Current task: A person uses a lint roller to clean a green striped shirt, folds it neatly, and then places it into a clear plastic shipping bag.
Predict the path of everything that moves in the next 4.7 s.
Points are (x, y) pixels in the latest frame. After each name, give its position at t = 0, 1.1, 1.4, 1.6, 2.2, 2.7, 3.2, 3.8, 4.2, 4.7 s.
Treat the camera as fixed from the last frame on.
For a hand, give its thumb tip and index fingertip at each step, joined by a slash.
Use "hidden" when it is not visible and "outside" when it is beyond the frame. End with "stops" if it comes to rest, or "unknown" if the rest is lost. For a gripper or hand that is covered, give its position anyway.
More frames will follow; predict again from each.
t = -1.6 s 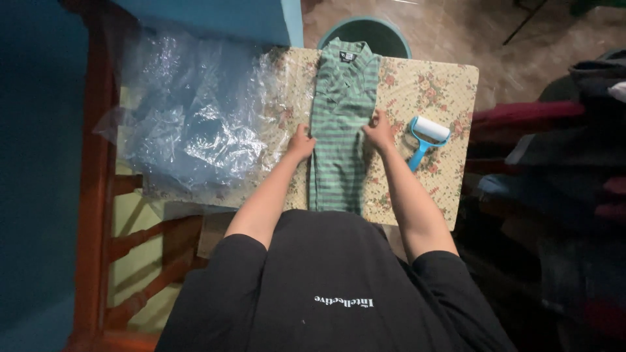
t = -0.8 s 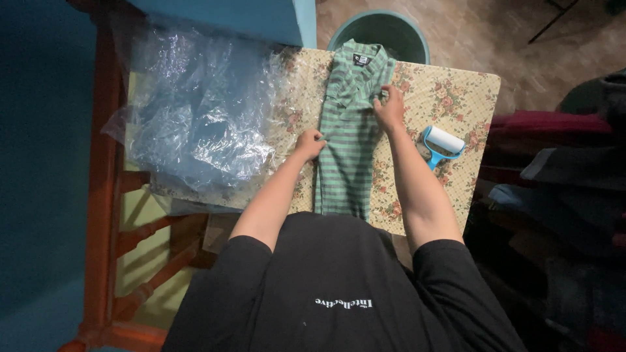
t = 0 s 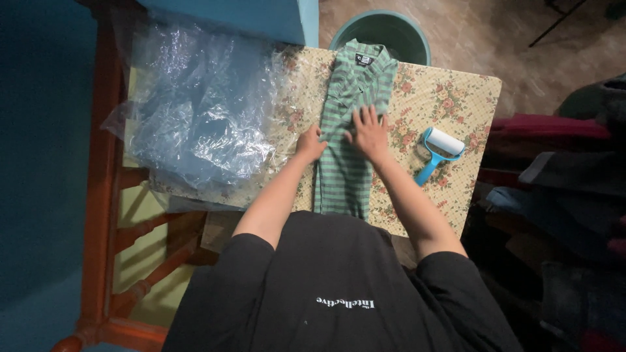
green striped shirt: (351, 127) (356, 137) (356, 137) (356, 137) (356, 137) (356, 137) (356, 137) (356, 142) stops
blue lint roller: (439, 153) (364, 135) (375, 96) (375, 117) (381, 83) (345, 133) (383, 93) (429, 158) stops
left hand: (326, 144)/(320, 135) (339, 194)/(349, 166) (340, 195)/(349, 159) (339, 186)/(343, 152) (341, 185)/(341, 149) (342, 185)/(341, 155) (333, 180)/(335, 156) (329, 199)/(322, 195) (335, 187)/(331, 184) (339, 184)/(330, 180)
right hand: (344, 133)/(353, 109) (361, 159)/(367, 157) (371, 118)/(376, 114) (366, 140)/(373, 139) (376, 105)/(383, 102) (340, 154)/(347, 151) (381, 114)/(383, 114) (383, 189)/(397, 184) (367, 187)/(375, 180) (365, 180)/(375, 173)

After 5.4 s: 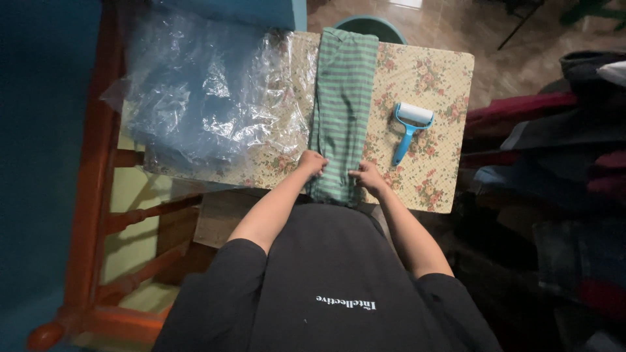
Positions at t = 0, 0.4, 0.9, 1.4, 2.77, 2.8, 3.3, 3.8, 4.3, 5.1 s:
blue lint roller: (411, 127) (411, 127) (399, 117) (337, 87) (404, 104) (406, 106) (411, 117) stops
clear plastic bag: (207, 93) (207, 93) (207, 93) (207, 93) (207, 93) (207, 93) (207, 93) (207, 93) (208, 87) (193, 84)
left hand: (328, 161)/(326, 163) (321, 165)/(314, 158) (327, 177)/(338, 148) (325, 163)/(324, 153) (322, 163)/(314, 143) (321, 162)/(312, 142) (319, 168)/(312, 152) (323, 132)/(318, 117) (244, 111)/(218, 99) (171, 112)/(161, 109)
right hand: (345, 174)/(346, 166) (367, 159)/(369, 163) (381, 139)/(390, 139) (333, 109)/(341, 109) (390, 125)/(399, 125) (395, 128)/(403, 128) (355, 168)/(368, 165) (361, 137)/(367, 135) (362, 146)/(365, 144) (361, 148)/(365, 144)

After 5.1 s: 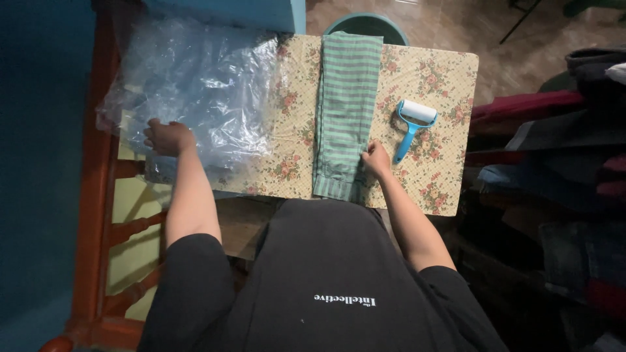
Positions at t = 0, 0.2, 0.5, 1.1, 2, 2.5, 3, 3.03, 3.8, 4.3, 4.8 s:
blue lint roller: (414, 124) (414, 124) (414, 124) (414, 124) (413, 122) (370, 130) (346, 97) (346, 94) (353, 137) (352, 150) (367, 129)
left hand: (169, 125)/(159, 123) (185, 120)/(155, 118) (287, 142)/(278, 131) (249, 140)/(255, 144) (311, 168)/(300, 154) (329, 170)/(325, 145) (323, 174)/(316, 139) (324, 174)/(317, 140) (326, 169)/(318, 139) (330, 170)/(313, 141) (329, 178)/(320, 143)
right hand: (363, 155)/(367, 150) (364, 155)/(369, 151) (364, 157)/(368, 151) (361, 159)/(365, 154) (400, 143)/(426, 137) (359, 157)/(366, 156) (342, 119)/(346, 117) (342, 117)/(347, 114) (349, 161)/(355, 161) (345, 177)/(350, 174) (365, 156)/(367, 161)

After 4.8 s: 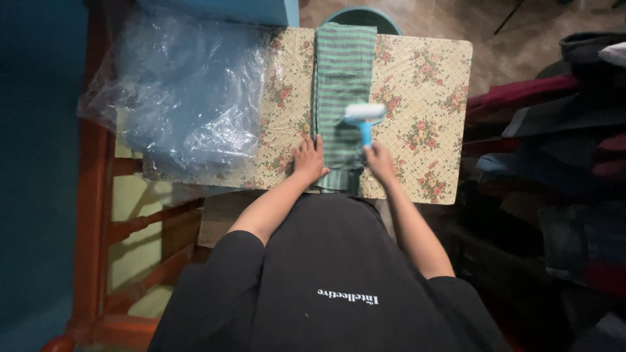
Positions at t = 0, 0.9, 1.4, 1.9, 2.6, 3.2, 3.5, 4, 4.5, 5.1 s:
blue lint roller: (365, 120) (414, 125) stops
left hand: (328, 171)/(318, 136) (325, 161)/(319, 162) (318, 152)/(316, 136) (308, 160)/(316, 138) (316, 186)/(324, 189) (324, 83)/(311, 85) (320, 134)/(315, 125) (322, 148)/(309, 150) (330, 143)/(322, 114) (345, 182)/(355, 169)
right hand: (363, 149)/(365, 153) (352, 181)/(349, 162) (359, 179)/(366, 144) (350, 151)/(342, 148) (348, 194)/(343, 186) (367, 81)/(385, 77) (353, 127)/(369, 111) (363, 119)/(371, 107) (365, 95)/(363, 91) (364, 93)/(366, 94)

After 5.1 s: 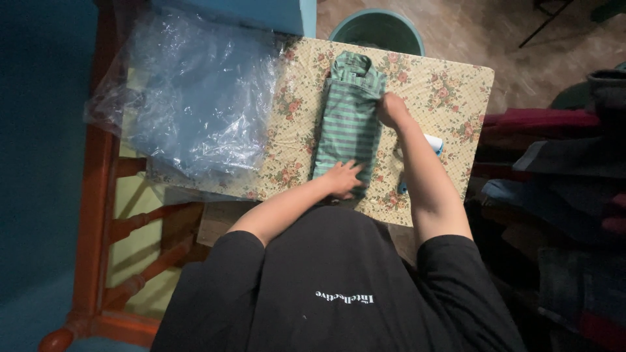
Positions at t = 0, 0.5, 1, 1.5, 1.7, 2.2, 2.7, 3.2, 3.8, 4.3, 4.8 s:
green striped shirt: (350, 125) (351, 123) (352, 122) (353, 122) (354, 120) (351, 108) stops
blue lint roller: (431, 148) (431, 148) (431, 148) (431, 148) (431, 148) (425, 146) (412, 142) (360, 125) (359, 113) (346, 87) (419, 143)
left hand: (351, 198)/(362, 185) (357, 191)/(361, 178) (331, 167)/(328, 151) (328, 163)/(319, 148) (325, 162)/(323, 147) (333, 165)/(322, 147) (354, 194)/(361, 176) (343, 190)/(340, 185) (340, 189)/(348, 176) (339, 180)/(339, 177) (329, 166)/(330, 163)
right hand: (379, 107)/(381, 108) (378, 104)/(389, 92) (378, 92)/(380, 95) (362, 142)/(374, 132) (370, 137)/(375, 130) (415, 153)/(435, 144) (392, 166)/(396, 164) (353, 149)/(356, 151) (351, 145)/(359, 140) (348, 110)/(354, 106) (401, 169)/(424, 150)

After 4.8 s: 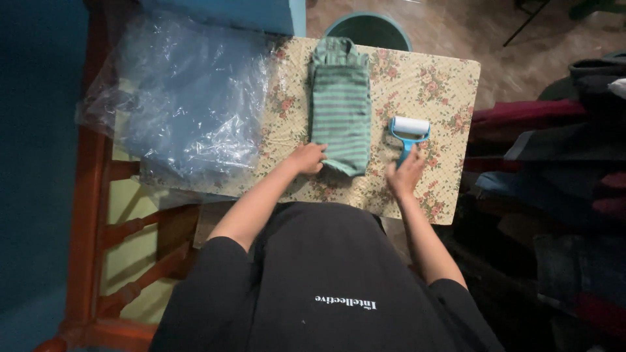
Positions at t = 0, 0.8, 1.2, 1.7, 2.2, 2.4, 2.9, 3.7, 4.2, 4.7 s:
green striped shirt: (340, 109) (338, 131) (340, 128) (341, 133) stops
blue lint roller: (409, 136) (412, 138) (412, 138) (412, 138) (415, 139) (403, 137) (359, 141) (339, 115) (406, 126) (388, 141)
clear plastic bag: (179, 99) (179, 99) (179, 99) (179, 99) (179, 99) (179, 99) (179, 99) (179, 99) (179, 99) (181, 114)
left hand: (322, 164)/(323, 161) (313, 124)/(311, 139) (329, 148)/(328, 129) (312, 123)/(310, 123) (337, 166)/(337, 138) (337, 162)/(340, 141) (336, 184)/(348, 163) (333, 183)/(331, 178) (273, 158)/(274, 155) (202, 172)/(185, 159)
right hand: (393, 163)/(414, 143) (354, 126)/(372, 102) (331, 151)/(344, 126) (369, 132)/(374, 131) (403, 164)/(412, 161) (386, 165)/(395, 161) (353, 166)/(361, 166) (340, 139)/(348, 137) (402, 144)/(421, 137) (209, 163)/(191, 139)

